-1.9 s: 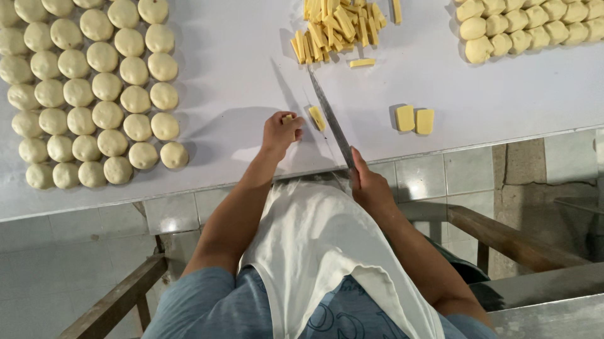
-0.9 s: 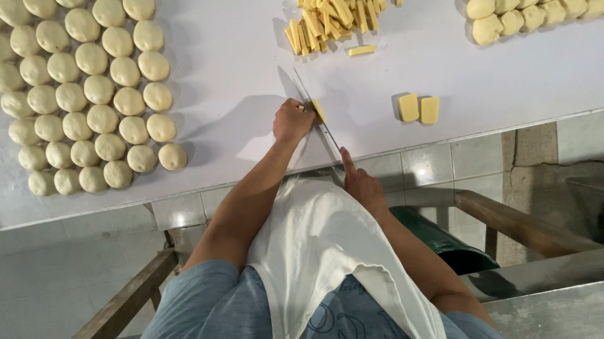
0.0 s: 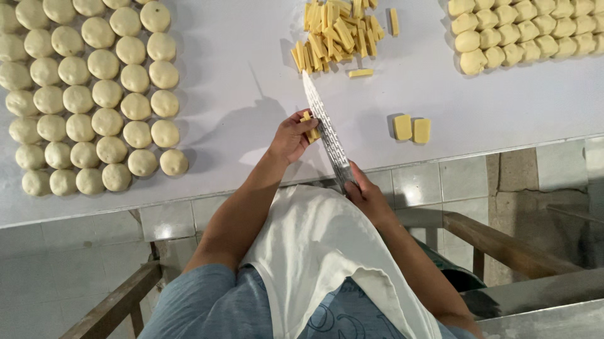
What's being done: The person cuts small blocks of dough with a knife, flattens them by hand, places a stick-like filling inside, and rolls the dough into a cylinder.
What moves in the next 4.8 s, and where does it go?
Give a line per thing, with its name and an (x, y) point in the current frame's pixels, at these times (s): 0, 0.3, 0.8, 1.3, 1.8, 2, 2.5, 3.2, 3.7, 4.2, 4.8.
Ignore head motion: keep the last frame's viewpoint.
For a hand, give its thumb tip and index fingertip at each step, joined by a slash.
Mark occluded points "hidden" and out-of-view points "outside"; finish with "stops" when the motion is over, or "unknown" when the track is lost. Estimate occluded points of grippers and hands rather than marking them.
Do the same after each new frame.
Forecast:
large kitchen knife: (330, 141) (345, 145) (433, 101) (426, 94) (345, 135) (321, 140) (310, 135) (313, 138) (308, 134) (310, 140) (326, 131)
small bunch of yellow sticks: (309, 126) (312, 122) outside hidden hidden hidden hidden hidden hidden hidden hidden
narrow yellow slice: (313, 130) (320, 122) outside hidden hidden hidden hidden hidden hidden hidden hidden
small yellow block: (403, 127) (403, 127) (403, 127) (380, 110) (313, 125) (303, 125) (302, 119) (297, 122) (302, 115) (303, 117) (295, 116)
left hand: (314, 119)/(314, 111) (318, 110)/(320, 103) (344, 3)/(345, 10) (378, 125)/(376, 91) (317, 137)/(309, 106) (306, 141)/(293, 111) (302, 133)/(292, 110) (298, 134)/(290, 110) (297, 130)/(291, 114) (293, 123)/(280, 109) (291, 111)/(293, 107)
right hand: (348, 184)/(349, 159) (359, 172)/(353, 150) (432, 131)/(433, 111) (429, 129)/(431, 106) (359, 173)/(363, 150) (336, 178)/(339, 154) (330, 178)/(327, 150) (329, 172)/(329, 146) (322, 177)/(326, 148) (320, 179)/(326, 148) (337, 170)/(339, 146)

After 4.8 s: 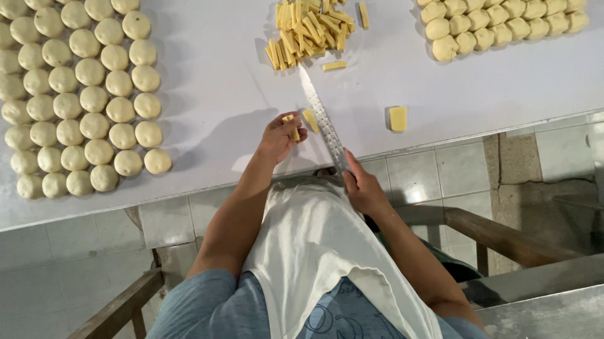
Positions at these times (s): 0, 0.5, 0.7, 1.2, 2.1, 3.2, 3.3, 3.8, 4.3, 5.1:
large kitchen knife: (331, 137) (323, 140) (322, 140) (321, 144) (360, 132) (358, 153) (342, 158) (303, 146) stops
small yellow block: (300, 124) (309, 122) (309, 123) (309, 123) (313, 107) hidden hidden hidden hidden hidden
small yellow block: (398, 119) (398, 119) (398, 119) (398, 119) (398, 119) (312, 125) (292, 126) stops
left hand: (297, 120)/(298, 116) (304, 124)/(293, 119) (304, 124)/(293, 120) (299, 122)/(293, 122) (318, 96)/(319, 91) (317, 139)/(309, 110) (297, 139)/(287, 110) (291, 142)/(281, 122) stops
right hand: (344, 176)/(345, 151) (342, 177)/(341, 152) (342, 180)/(340, 153) (339, 180)/(340, 153) (369, 158)/(367, 134) (361, 192)/(370, 168) (348, 193)/(356, 167) (322, 185)/(319, 158) stops

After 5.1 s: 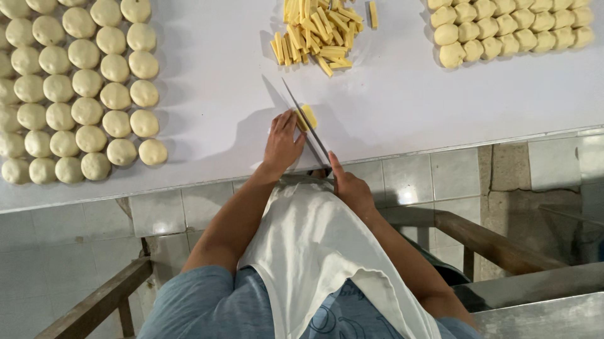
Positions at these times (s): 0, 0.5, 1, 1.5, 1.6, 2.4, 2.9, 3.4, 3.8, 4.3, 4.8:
large kitchen knife: (315, 136) (311, 141) (312, 154) (321, 141) (319, 140) (320, 144) (321, 149) (378, 144) (405, 119) (269, 95) (186, 116)
small yellow block: (306, 118) (306, 115) (296, 124) (305, 122) (305, 121) (296, 123) (300, 124) (321, 47) hidden hidden hidden
left hand: (303, 134)/(294, 113) (299, 130)/(294, 114) (288, 120)/(293, 113) (301, 120)/(292, 120) (300, 121)/(292, 120) (297, 108)/(297, 110) (302, 121)/(309, 108) (311, 47)/(310, 49) (288, 94)/(280, 90) (313, 98)/(315, 101) (201, 123)/(188, 121)
right hand: (333, 179)/(334, 151) (323, 186)/(330, 152) (329, 183)/(329, 158) (340, 178)/(339, 153) (340, 180)/(339, 155) (335, 179)/(338, 154) (342, 185)/(333, 160) (383, 176)/(389, 149) (426, 153)/(440, 126) (352, 140)/(347, 93) (409, 106)/(409, 83)

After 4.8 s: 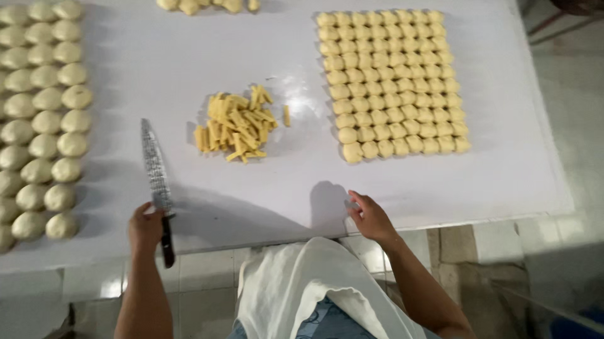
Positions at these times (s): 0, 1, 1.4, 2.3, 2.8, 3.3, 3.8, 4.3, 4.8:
large kitchen knife: (160, 190) (77, 182) stops
left hand: (163, 209)/(152, 205) (276, 254)/(267, 243) (242, 267)/(251, 277) unknown
right hand: (349, 211)/(349, 192) (421, 174)/(417, 157) (448, 166)/(469, 153) (449, 74)/(454, 53) (505, 29)/(532, 22) (461, 129)/(472, 102) (433, 153)/(441, 134) (388, 201)/(389, 187) (328, 198)/(327, 190)

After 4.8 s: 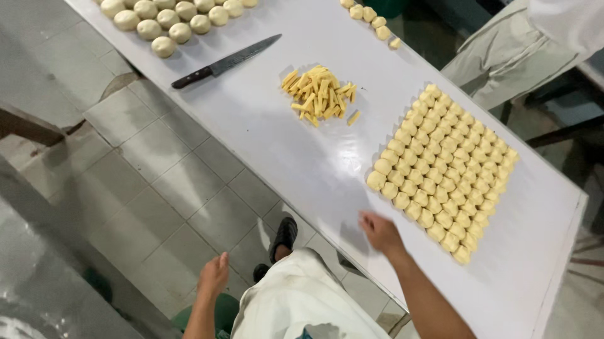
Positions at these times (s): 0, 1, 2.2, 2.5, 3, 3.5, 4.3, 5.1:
large kitchen knife: (226, 63) (247, 108) (292, 89) stops
piece of pale dough: (462, 255) (462, 255) (479, 304) (421, 278) (372, 233) (370, 244) (360, 232) (367, 228)
left hand: (225, 256)/(223, 263) (214, 140)/(201, 123) (319, 243)/(319, 237) (330, 245)/(331, 237) (351, 270)/(364, 248) (363, 280)/(371, 253) (353, 267)/(356, 262) (366, 207)/(362, 204)
right hand: (362, 223)/(363, 219) (401, 236)/(399, 221) (467, 311)/(473, 306) (412, 280)/(412, 277) (371, 215)/(385, 207) (356, 207)/(377, 188) (359, 268)/(360, 255) (376, 269)/(376, 255)

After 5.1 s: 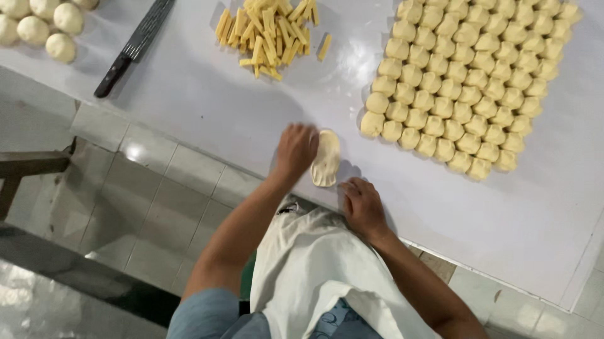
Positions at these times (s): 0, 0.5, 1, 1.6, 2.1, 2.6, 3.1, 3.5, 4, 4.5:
yellow filling stick: (325, 46) (324, 74) (328, 159) hidden hidden hidden hidden hidden hidden hidden
piece of pale dough: (326, 158) (326, 158) (327, 170) (328, 163) (332, 162) (333, 169) (333, 168) (330, 168) (323, 171) (312, 161)
left hand: (317, 134)/(313, 131) (323, 91)/(321, 90) (323, 149)/(323, 137) (326, 159)/(318, 145) (327, 166)/(324, 150) (330, 177)/(325, 161) (328, 180)/(324, 156) (269, 218)/(250, 201) (241, 220)/(217, 202) (260, 195)/(258, 176)
right hand: (346, 196)/(341, 183) (358, 174)/(358, 164) (338, 148)/(338, 138) (336, 157)/(338, 145) (342, 165)/(345, 147) (335, 174)/(335, 156) (343, 174)/(340, 160) (316, 177)/(330, 145) (304, 184)/(314, 151) (286, 177)/(300, 141)

